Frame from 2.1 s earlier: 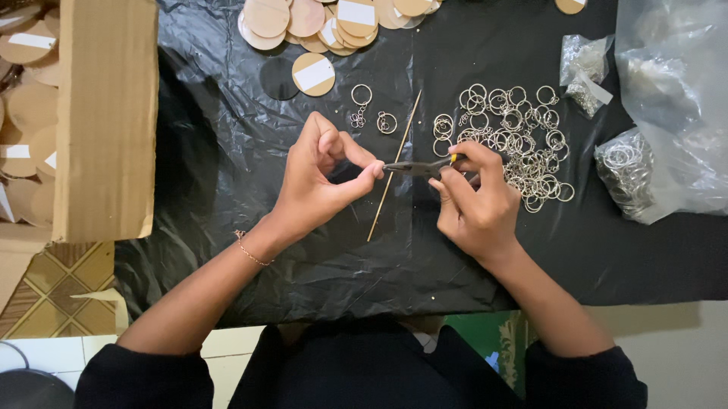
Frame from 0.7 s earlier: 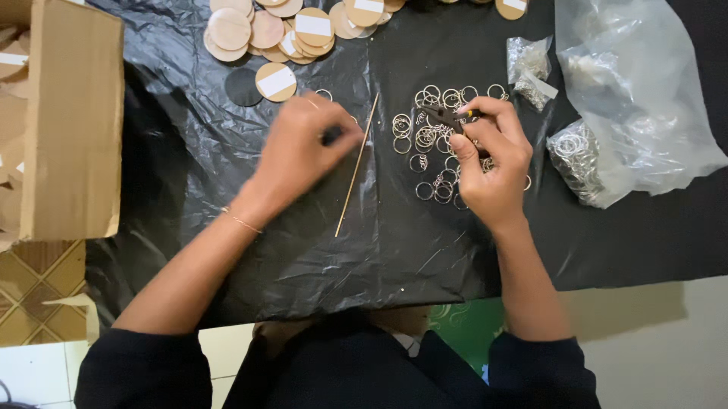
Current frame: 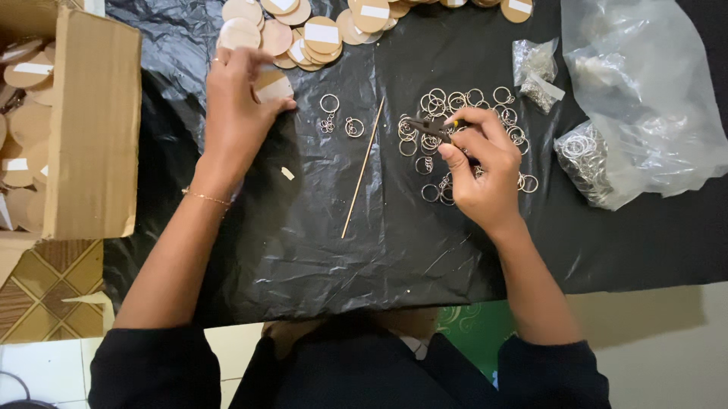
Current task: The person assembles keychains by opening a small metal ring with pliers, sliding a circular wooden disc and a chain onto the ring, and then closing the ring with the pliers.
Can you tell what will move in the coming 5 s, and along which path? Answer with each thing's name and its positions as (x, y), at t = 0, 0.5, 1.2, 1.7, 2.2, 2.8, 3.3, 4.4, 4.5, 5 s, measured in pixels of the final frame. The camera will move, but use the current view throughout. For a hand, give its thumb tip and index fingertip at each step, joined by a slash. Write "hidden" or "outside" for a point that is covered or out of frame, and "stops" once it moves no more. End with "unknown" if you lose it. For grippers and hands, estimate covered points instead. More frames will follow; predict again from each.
needle-nose pliers: (432, 130) (393, 169) (380, 194) (381, 209) (374, 208) (371, 201) (372, 195) (379, 180) stops
wooden disc with white label: (273, 87) (337, 159) (337, 179) (343, 195) (337, 188) (332, 180) (331, 175) (335, 176) stops
small metal jump ring: (406, 119) (364, 166) (359, 197) (359, 213) (355, 204) (354, 192) (353, 184) stops
left hand: (295, 106)/(271, 61) (339, 155)/(341, 146) (344, 177)/(344, 185) (349, 197)/(355, 200) (346, 195)/(353, 195) (347, 192)/(350, 182) (345, 182)/(352, 173) (346, 180)/(340, 171) (347, 178)/(338, 170) (352, 186)/(337, 179)
right hand: (444, 142)/(453, 156) (404, 173)/(409, 191) (391, 194)/(410, 212) (385, 206)/(409, 226) (383, 205)/(402, 228) (382, 200)/(402, 221) (384, 196)/(405, 216) (395, 183)/(408, 199) stops

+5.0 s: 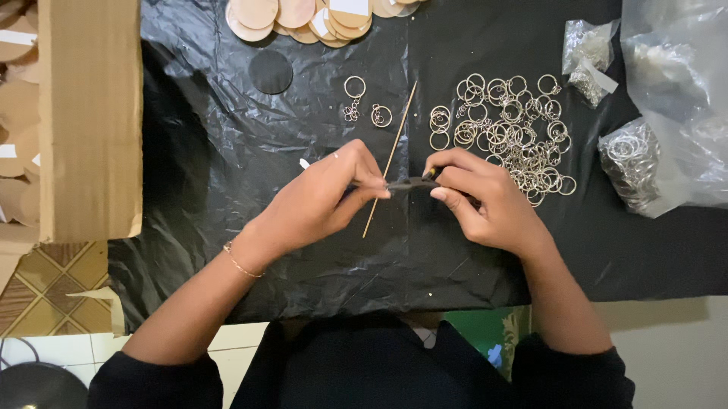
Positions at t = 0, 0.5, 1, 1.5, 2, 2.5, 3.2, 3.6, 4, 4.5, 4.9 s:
needle-nose pliers: (416, 184) (519, 123) (545, 128) (544, 135) (523, 136) (468, 140) (469, 142) (471, 143) (468, 149) (474, 141) (471, 142)
wooden disc with white label: (366, 184) (467, 124) (499, 132) (497, 136) (479, 140) (428, 146) (427, 154) (427, 146) stops
small metal jump ring: (387, 186) (438, 159) (509, 121) (508, 129) (490, 132) (435, 133) (440, 132) (443, 131) (440, 136) (439, 138) (436, 142)
key ring with chain: hidden hidden hidden hidden (453, 110) (433, 89) (442, 97) (437, 98) (455, 109) (435, 114) (441, 113)
left hand: (388, 192)/(372, 185) (391, 162)/(386, 163) (466, 144)/(466, 123) (461, 140)/(452, 135) (456, 107)/(447, 90) (430, 81)/(425, 73) (438, 89)/(429, 75) (437, 87)/(429, 74) (454, 99)/(452, 73) (445, 105)/(441, 76) (444, 107)/(440, 73)
right hand: (433, 185)/(446, 202) (524, 147)/(525, 155) (566, 147)/(553, 156) (570, 150)/(555, 164) (550, 155)/(539, 160) (490, 148)/(492, 167) (488, 152)/(490, 166) (491, 154)/(488, 168) (484, 157)/(481, 173) (499, 147)/(504, 163) (500, 143)/(507, 164)

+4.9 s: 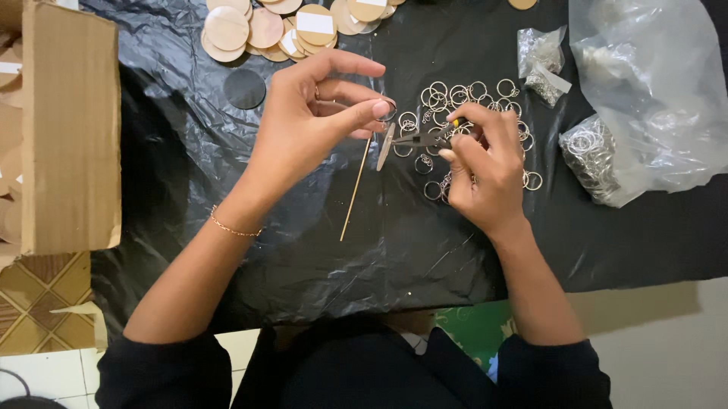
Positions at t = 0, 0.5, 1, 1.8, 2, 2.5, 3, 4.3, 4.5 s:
needle-nose pliers: (424, 140) (424, 141) (424, 142) (435, 134) (434, 135) (428, 138) (389, 158) stops
wooden disc with white label: (386, 147) (383, 153) (382, 156) (395, 143) (395, 146) (392, 147) (362, 169) (351, 163) (351, 163)
small metal jump ring: (392, 141) (390, 140) (392, 141) (399, 132) (399, 133) (394, 138) (357, 163) stops
key ring with chain: (386, 111) (380, 107) (377, 109) (381, 125) (382, 129) (383, 139) hidden hidden hidden
left hand: (387, 105)/(382, 76) (379, 98)/(379, 72) (378, 100)/(386, 82) (386, 115)/(386, 93) (381, 127)/(382, 132) (383, 138)/(385, 141) (350, 166)/(348, 163) (344, 162)/(342, 160) (344, 160)/(342, 158)
right hand: (450, 138)/(460, 158) (447, 142)/(456, 160) (448, 143)/(454, 159) (459, 139)/(467, 159) (459, 138)/(466, 160) (449, 139)/(458, 158) (401, 158)/(416, 166) (396, 163)/(406, 162) (397, 164)/(408, 166)

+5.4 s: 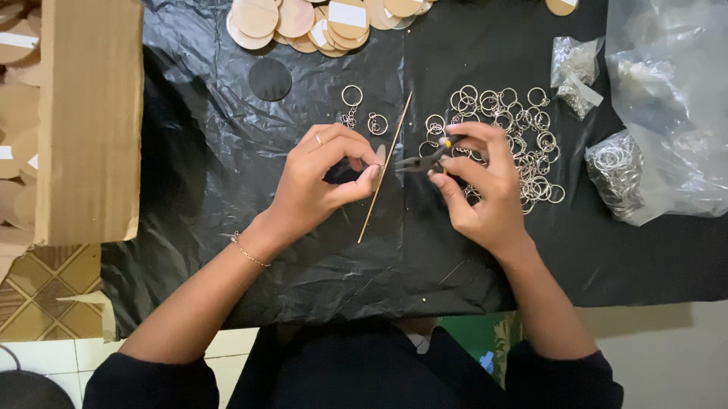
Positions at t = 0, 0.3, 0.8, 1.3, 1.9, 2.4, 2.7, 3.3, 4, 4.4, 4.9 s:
needle-nose pliers: (425, 162) (413, 166) (414, 169) (418, 169) (417, 173) (418, 174) (418, 173) (442, 158) (424, 171) (420, 166) (387, 199)
wooden disc with white label: (379, 162) (379, 172) (383, 169) (384, 170) (385, 174) (386, 171) (385, 172) (357, 153) outside outside hidden
left hand: (378, 165)/(375, 162) (383, 169)/(379, 167) (385, 167)/(381, 165) (384, 169)/(381, 167) (386, 170)/(381, 171) (385, 173)/(383, 172) (384, 172)/(382, 171) (350, 144)/(348, 141) outside outside (226, 164)/(217, 164)
right hand: (434, 167)/(442, 171) (421, 174)/(426, 174) (420, 177)/(428, 180) (426, 176)/(435, 180) (423, 179)/(436, 186) (425, 179)/(436, 185) (427, 179)/(437, 186) (447, 169)/(453, 178) (429, 182)/(430, 182) (426, 183)/(425, 181) (401, 214)/(409, 213)

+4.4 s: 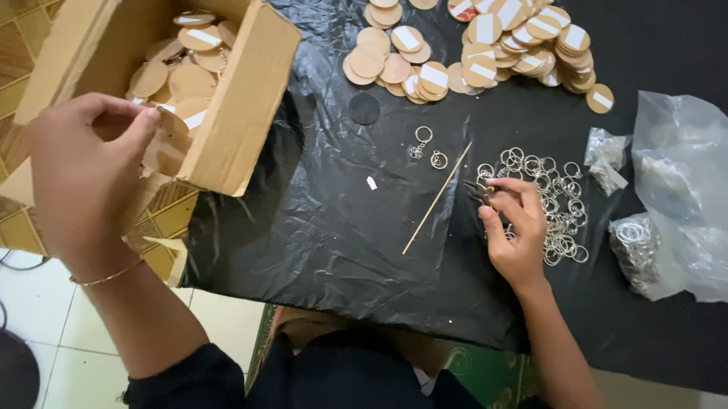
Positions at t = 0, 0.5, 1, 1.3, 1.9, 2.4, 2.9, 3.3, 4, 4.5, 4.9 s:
needle-nose pliers: (482, 192) (445, 216) (442, 227) (441, 226) (445, 216) (469, 193) stops
small metal jump ring: hidden hidden hidden hidden (425, 148) (449, 179) stops
left hand: (153, 111)/(157, 122) (366, 145)/(356, 145) (412, 158)/(412, 154) (418, 162)/(420, 158) (423, 148)/(428, 135) (447, 175)/(448, 153) (446, 178)/(450, 153) (443, 178)/(448, 151) (449, 180)/(451, 181) stops
right hand: (486, 205)/(482, 206) (455, 231)/(461, 232) (454, 237)/(465, 240) (452, 235)/(465, 238) (458, 225)/(466, 231) (479, 204)/(485, 211) stops

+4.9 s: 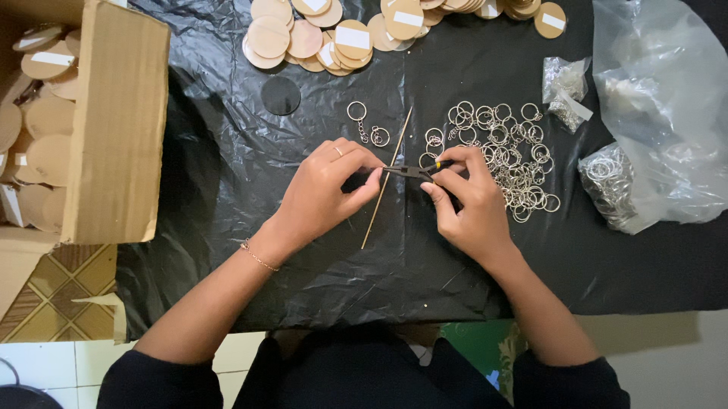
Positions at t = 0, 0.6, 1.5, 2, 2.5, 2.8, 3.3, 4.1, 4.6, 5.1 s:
needle-nose pliers: (412, 172) (417, 172) (420, 177) (417, 175) (410, 185) (410, 185) (412, 191) (408, 196) (408, 196) (406, 191)
small metal jump ring: (384, 168) (387, 169) (386, 177) (387, 172) (378, 182) (379, 182) (387, 190) (387, 196) (387, 195) (380, 189)
plain wooden disc: (268, 38) (268, 38) (268, 38) (268, 38) (268, 43) (269, 58) (356, 165) (366, 180) (364, 180) (293, 101)
left hand: (378, 171)/(377, 173) (380, 172)/(380, 176) (382, 175)/(384, 181) (365, 154)/(363, 160) (271, 50)/(248, 2) (274, 65)/(265, 61) (366, 171)/(367, 152) (370, 183)/(379, 174) (372, 187)/(375, 178) (292, 102)/(291, 80)
right hand: (426, 181)/(435, 189) (429, 179)/(439, 187) (435, 178)/(445, 184) (429, 179)/(440, 185) (425, 193)/(435, 205) (425, 195)/(435, 205) (424, 197)/(432, 210) (422, 196)/(435, 216) stops

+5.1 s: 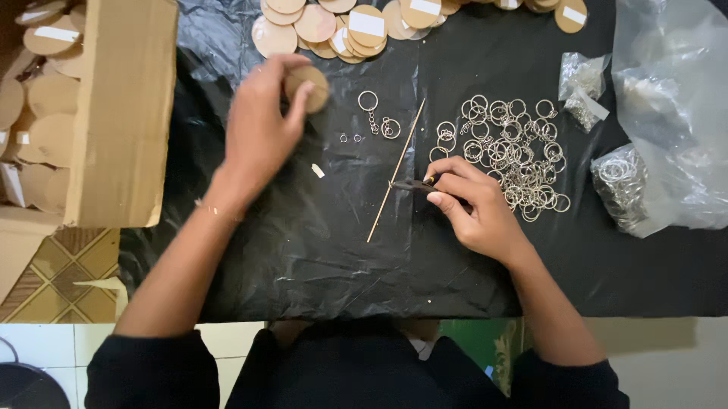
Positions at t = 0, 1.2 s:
plain wooden disc: (284, 3) (373, 154)
left hand: (305, 90)/(305, 67) (384, 161)/(371, 136)

